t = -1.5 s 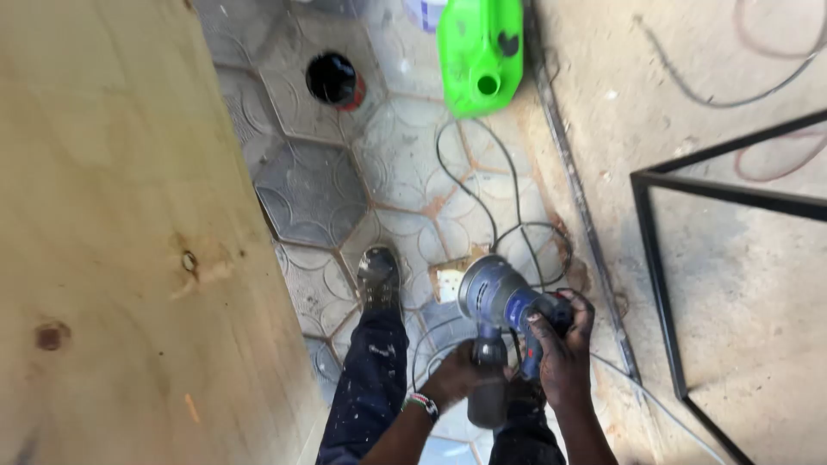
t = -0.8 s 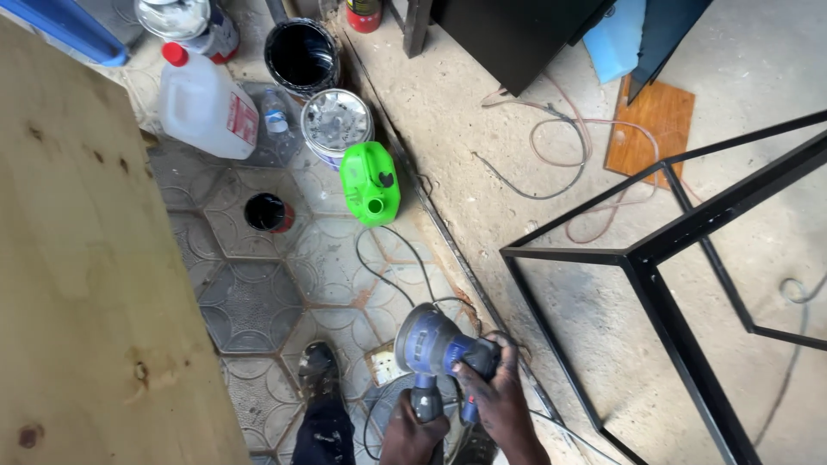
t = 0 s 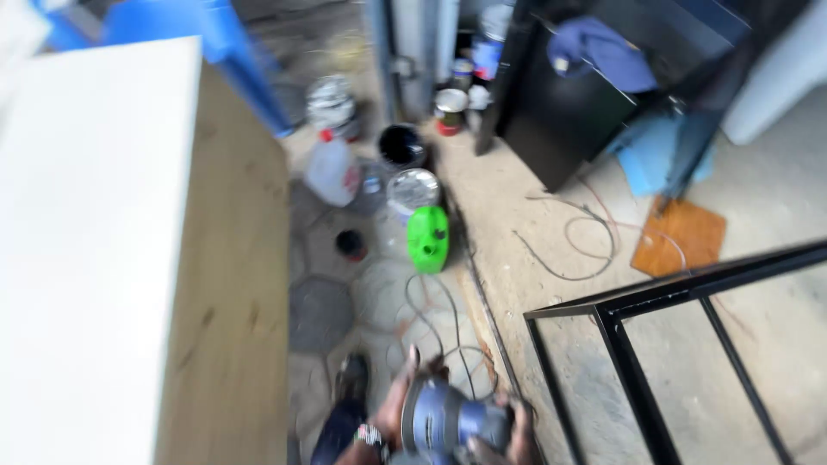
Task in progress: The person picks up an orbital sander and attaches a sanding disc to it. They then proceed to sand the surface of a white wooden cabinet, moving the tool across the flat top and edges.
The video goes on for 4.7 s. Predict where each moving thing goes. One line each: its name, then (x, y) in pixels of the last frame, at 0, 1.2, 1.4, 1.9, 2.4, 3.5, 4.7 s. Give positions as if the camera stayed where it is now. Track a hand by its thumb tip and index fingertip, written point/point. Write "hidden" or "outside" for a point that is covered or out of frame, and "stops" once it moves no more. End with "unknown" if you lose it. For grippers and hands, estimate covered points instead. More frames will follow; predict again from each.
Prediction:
blue orbital sander: (450, 420) outside outside outside outside hidden hidden
left hand: (412, 346)/(453, 360) outside outside outside outside unknown
right hand: (473, 438)/(498, 399) outside outside outside outside unknown

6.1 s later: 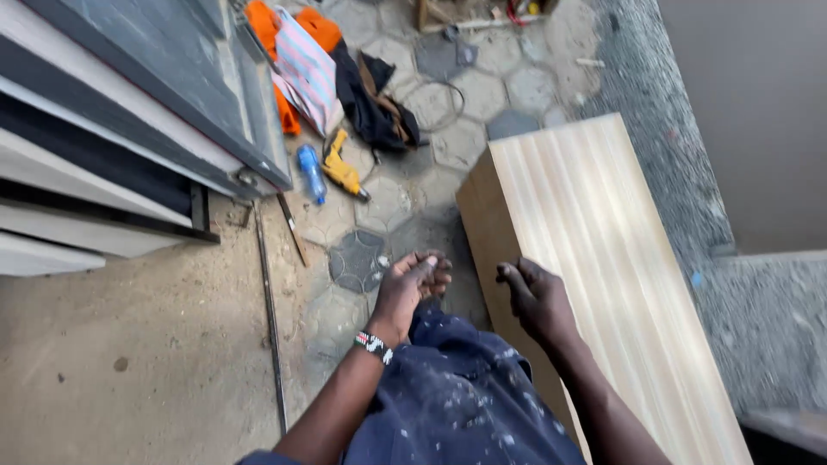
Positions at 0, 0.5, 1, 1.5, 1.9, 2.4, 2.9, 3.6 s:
left hand: (431, 260)/(440, 256) (414, 151)/(414, 152) (483, 117)/(495, 123) (465, 303)/(477, 306) outside outside outside outside
right hand: (506, 269)/(498, 281) (522, 189)/(525, 185) (494, 187)/(498, 177) (460, 330)/(470, 325) outside outside outside outside

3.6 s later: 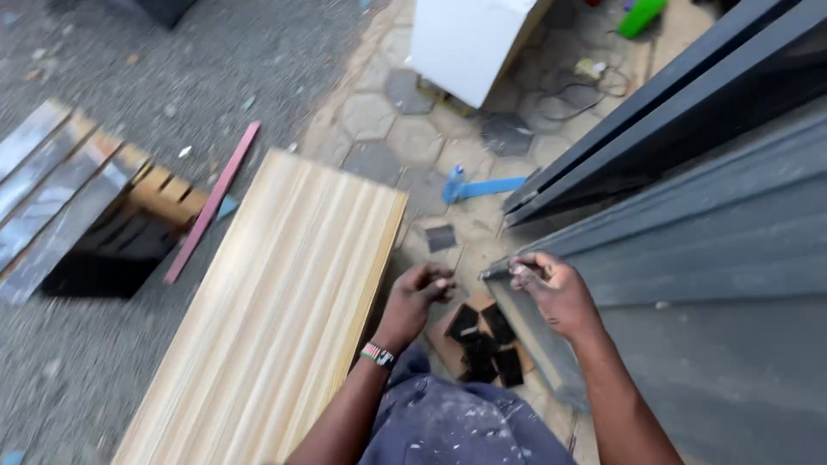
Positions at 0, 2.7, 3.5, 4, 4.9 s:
left hand: (446, 281)/(449, 272) outside outside outside outside
right hand: (516, 271)/(512, 264) outside outside outside outside

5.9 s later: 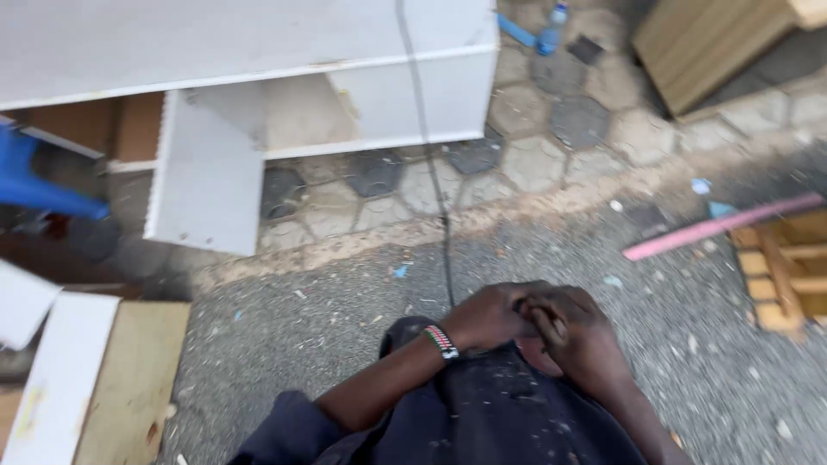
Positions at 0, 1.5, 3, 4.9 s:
blue orbital sander: (535, 346) (530, 324) (538, 298) (486, 39)
black power cord: (430, 161) (430, 161) (430, 161) (398, 7)
left hand: (543, 329)/(555, 291) (525, 317)/(541, 288) (539, 267)/(544, 249) (424, 33)/(420, 40)
right hand: (539, 309)/(535, 304) (522, 288)/(527, 268) (544, 243)/(545, 248) (489, 49)/(531, 15)

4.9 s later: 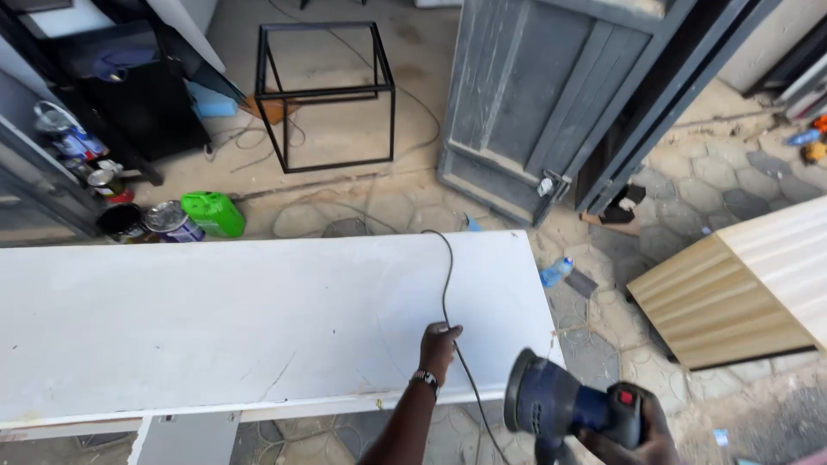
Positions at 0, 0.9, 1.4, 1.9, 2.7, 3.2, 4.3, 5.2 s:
blue orbital sander: (569, 406) (653, 326) (634, 335) (560, 370) (497, 347) (501, 343) (505, 338) (520, 383)
black power cord: (448, 325) (595, 217) (336, 199) stops
left hand: (462, 330)/(456, 331) (592, 242)/(595, 235) (528, 300)/(522, 305) (423, 355)/(427, 359) (493, 401)/(478, 392) (494, 402)/(486, 394) (499, 400)/(491, 389) (502, 423)/(496, 434)
right hand: (583, 433)/(617, 386) (659, 341)/(685, 325) (638, 354)/(654, 331) (560, 374)/(575, 338) (554, 382)/(552, 336) (541, 388)/(568, 330) (545, 384)/(571, 326) (527, 395)/(564, 363)

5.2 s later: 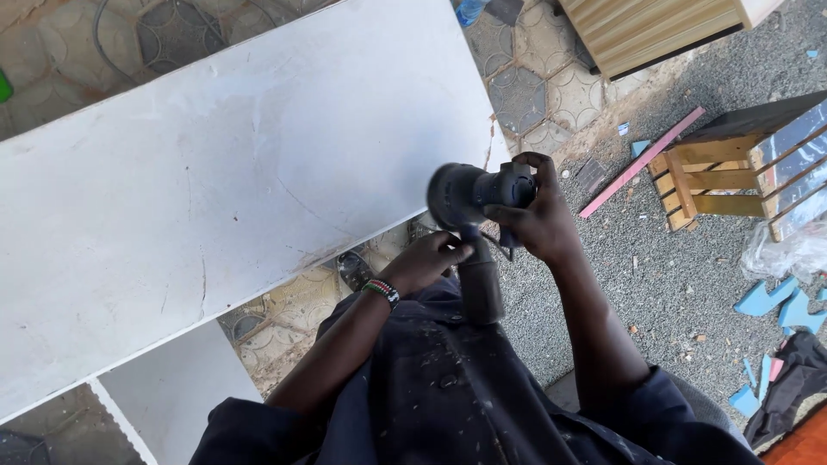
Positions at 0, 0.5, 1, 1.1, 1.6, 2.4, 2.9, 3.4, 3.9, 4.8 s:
blue orbital sander: (478, 200) (459, 183) (437, 177) (469, 167) (452, 152) (514, 162) (469, 190) (509, 164) (486, 169) (493, 166)
left hand: (470, 246)/(463, 250) (349, 199)/(331, 204) (336, 189)/(319, 200) (339, 194)/(322, 202) (319, 171)/(326, 199) (340, 201)/(318, 201) (345, 194)/(329, 202) (421, 160)/(394, 190) (415, 136)/(398, 189) (416, 135)/(402, 189)
right hand: (489, 212)/(521, 163) (450, 206)/(475, 154) (427, 194)/(456, 168) (456, 177)/(488, 153) (436, 164)/(467, 132) (510, 162)/(544, 136) (457, 204)/(489, 175) (497, 179)/(535, 158) (476, 190)/(512, 167) (486, 182)/(526, 162)

